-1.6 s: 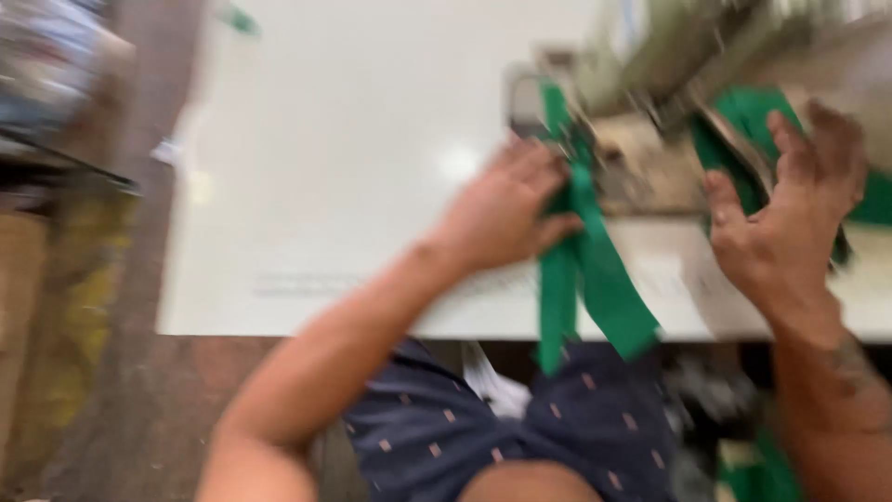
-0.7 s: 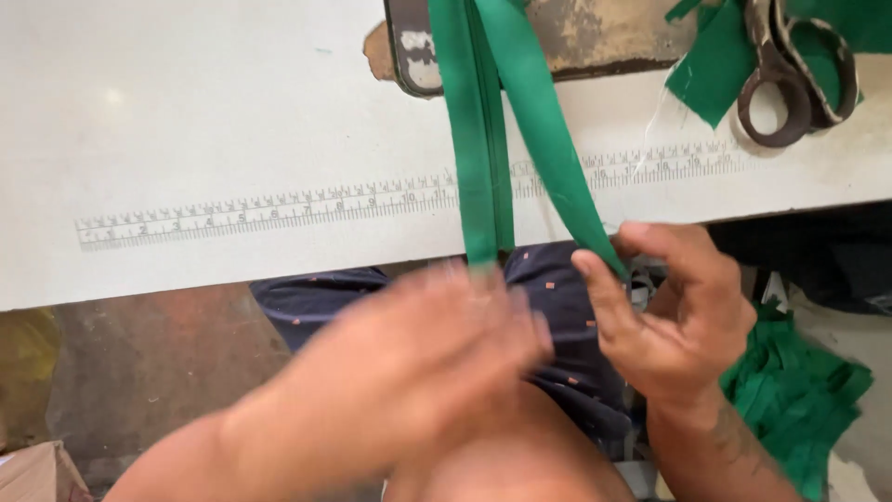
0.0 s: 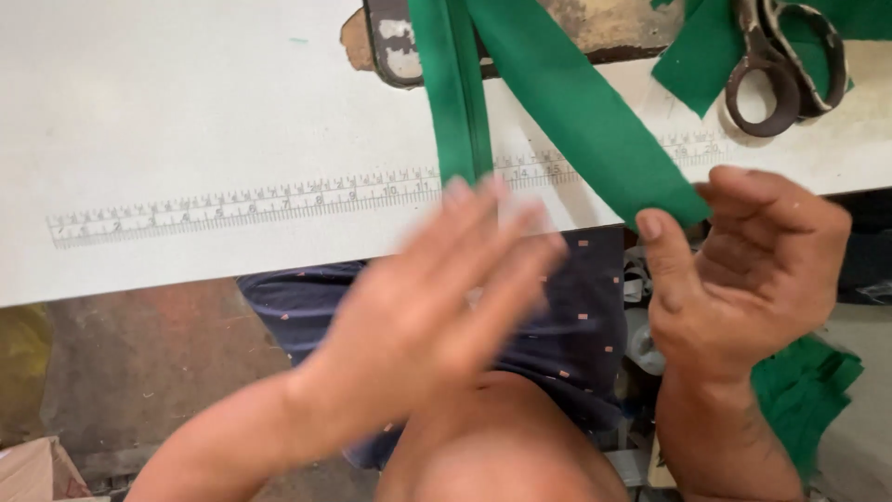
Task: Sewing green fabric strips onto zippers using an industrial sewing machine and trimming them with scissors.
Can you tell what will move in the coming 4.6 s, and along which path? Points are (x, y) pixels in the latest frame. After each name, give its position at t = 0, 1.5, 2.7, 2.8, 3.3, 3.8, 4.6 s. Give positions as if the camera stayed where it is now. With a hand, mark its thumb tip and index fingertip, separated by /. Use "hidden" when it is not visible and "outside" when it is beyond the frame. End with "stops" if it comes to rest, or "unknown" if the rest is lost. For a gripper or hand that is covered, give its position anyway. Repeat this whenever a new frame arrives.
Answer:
green zipper with fabric strips sewn on: (481, 91) (468, 124) (458, 113) (459, 108) (448, 40) (447, 34) (438, 10)
left hand: (545, 301)/(554, 247) (484, 173)/(468, 112) (463, 203)/(456, 136) (463, 205)/(453, 148) (444, 127)/(432, 70) (430, 148)/(451, 103) (439, 141)/(441, 111)
right hand: (648, 220)/(737, 187) (503, 285)/(536, 240) (475, 199)/(462, 121) (478, 205)/(464, 131) (472, 127)/(452, 51) (478, 167)/(460, 100) (469, 197)/(452, 121)

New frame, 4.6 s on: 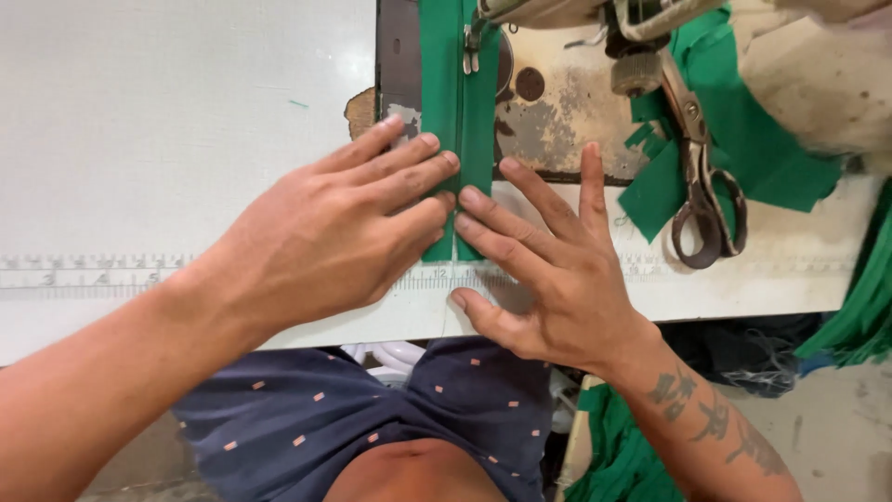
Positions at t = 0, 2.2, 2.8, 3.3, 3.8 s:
green zipper with fabric strips sewn on: (457, 112) outside (153, 236) (177, 286) (175, 291)
metal scissors: (695, 160) (695, 160) (684, 162) (581, 379) (434, 318)
left hand: (438, 235)/(441, 203) outside (374, 324)/(289, 178) (399, 328)/(302, 198) (366, 303)/(270, 213)

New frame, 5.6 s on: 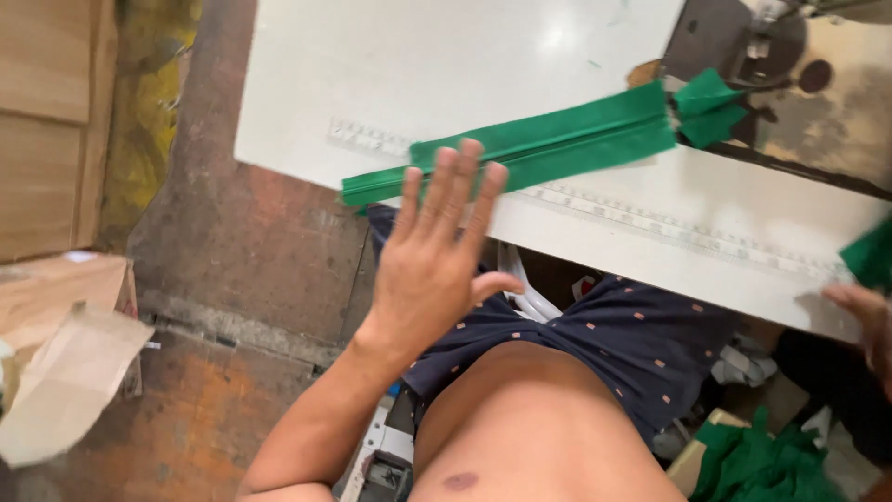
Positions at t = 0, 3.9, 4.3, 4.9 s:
left hand: (520, 291)/(489, 170) (609, 167)/(612, 141) (814, 495)/(887, 428) (578, 63)/outside

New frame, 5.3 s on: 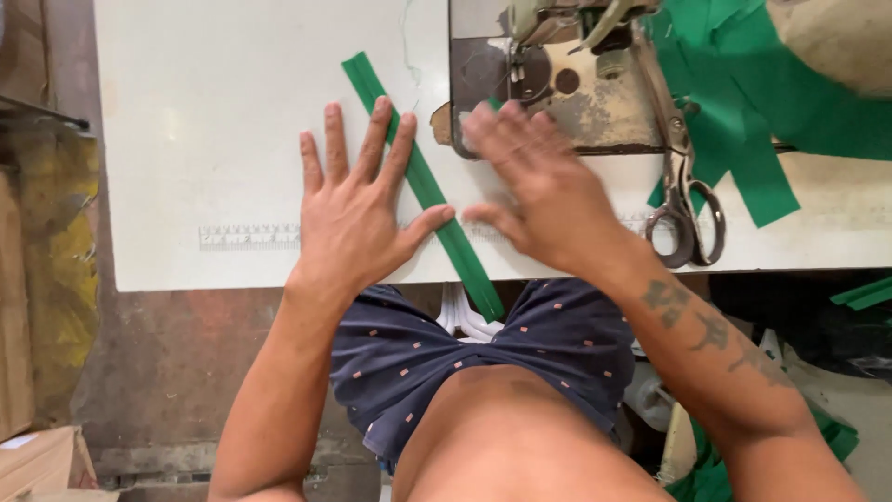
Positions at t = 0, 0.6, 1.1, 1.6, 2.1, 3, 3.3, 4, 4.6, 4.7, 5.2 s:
plain green zipper: (425, 188) (446, 177) (444, 167) stops
green fabric strip: hidden hidden (735, 125) (732, 127) (571, 251) (548, 296) (569, 324) (559, 328) (561, 327) (562, 327) (544, 302)
small green fabric offcuts: (493, 106) (640, 131) stops
left hand: (453, 214)/(412, 114) (477, 185)/(439, 97) (438, 181)/(391, 92) (487, 263)/(475, 210) (546, 277)/(560, 226) (530, 314)/(502, 264) (574, 337)/(566, 298) (560, 337)/(559, 327) (552, 317)/(545, 318) (550, 313)/(544, 317) (548, 336)/(542, 305)
right hand: (464, 218)/(469, 124) (520, 219)/(531, 166) (710, 115)/(740, 92) (686, 120)/(719, 110) (593, 312)/(560, 277) (581, 302)/(591, 287) (582, 337)/(577, 321) (576, 332)/(564, 285) (568, 331)/(568, 296) (563, 330)/(569, 301) (545, 336)/(548, 304)

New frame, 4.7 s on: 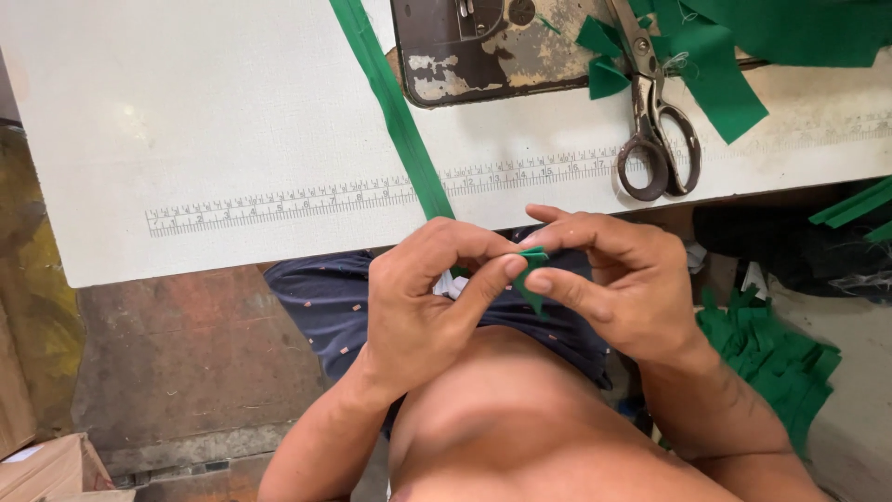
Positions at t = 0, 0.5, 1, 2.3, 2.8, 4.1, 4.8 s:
plain green zipper: (396, 112) (396, 112) (396, 112) (396, 112) (396, 112) hidden (422, 159)
green fabric strip: (531, 272) (508, 247) (501, 275) (405, 196) (404, 185) (416, 195) (418, 195)
left hand: (516, 257)/(510, 263) (517, 282)/(508, 251) (490, 273)/(492, 274) (349, 86)/(341, 103) (350, 68)/(341, 77) unknown
right hand: (534, 277)/(538, 246) (513, 283)/(512, 248) (507, 264)/(500, 241) (444, 311)/(469, 320) (443, 297)/(464, 308) (449, 307)/(479, 311) (456, 317)/(480, 323)

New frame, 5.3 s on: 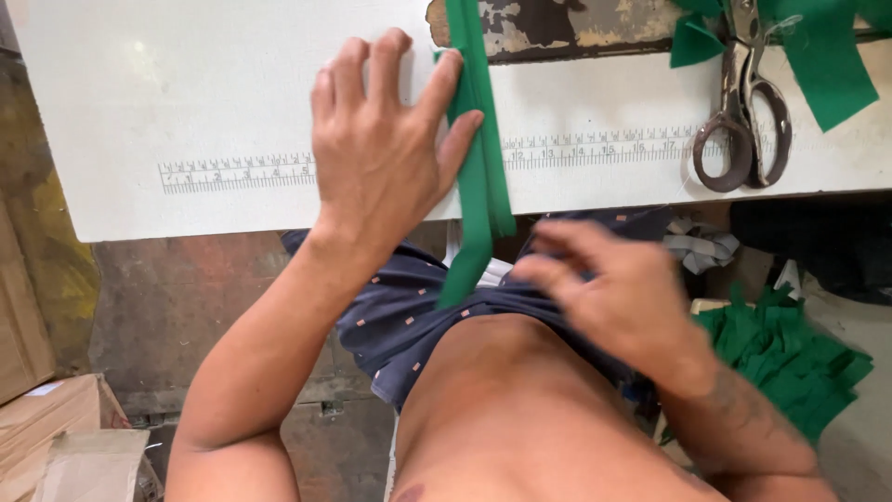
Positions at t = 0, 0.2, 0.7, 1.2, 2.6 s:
plain green zipper: (486, 105) (517, 107) (524, 106) (533, 85) (546, 86)
green fabric strip: (471, 167) (503, 156) (509, 116) (514, 75) (517, 67)
left hand: (474, 104)/(444, 51) (507, 94)/(482, 49) (522, 105)/(497, 38) (535, 87)/outside (553, 34)/outside
right hand: (511, 273)/(532, 224) (510, 175)/(526, 107) (497, 170)/(506, 95) (504, 138)/(512, 52) (522, 80)/outside

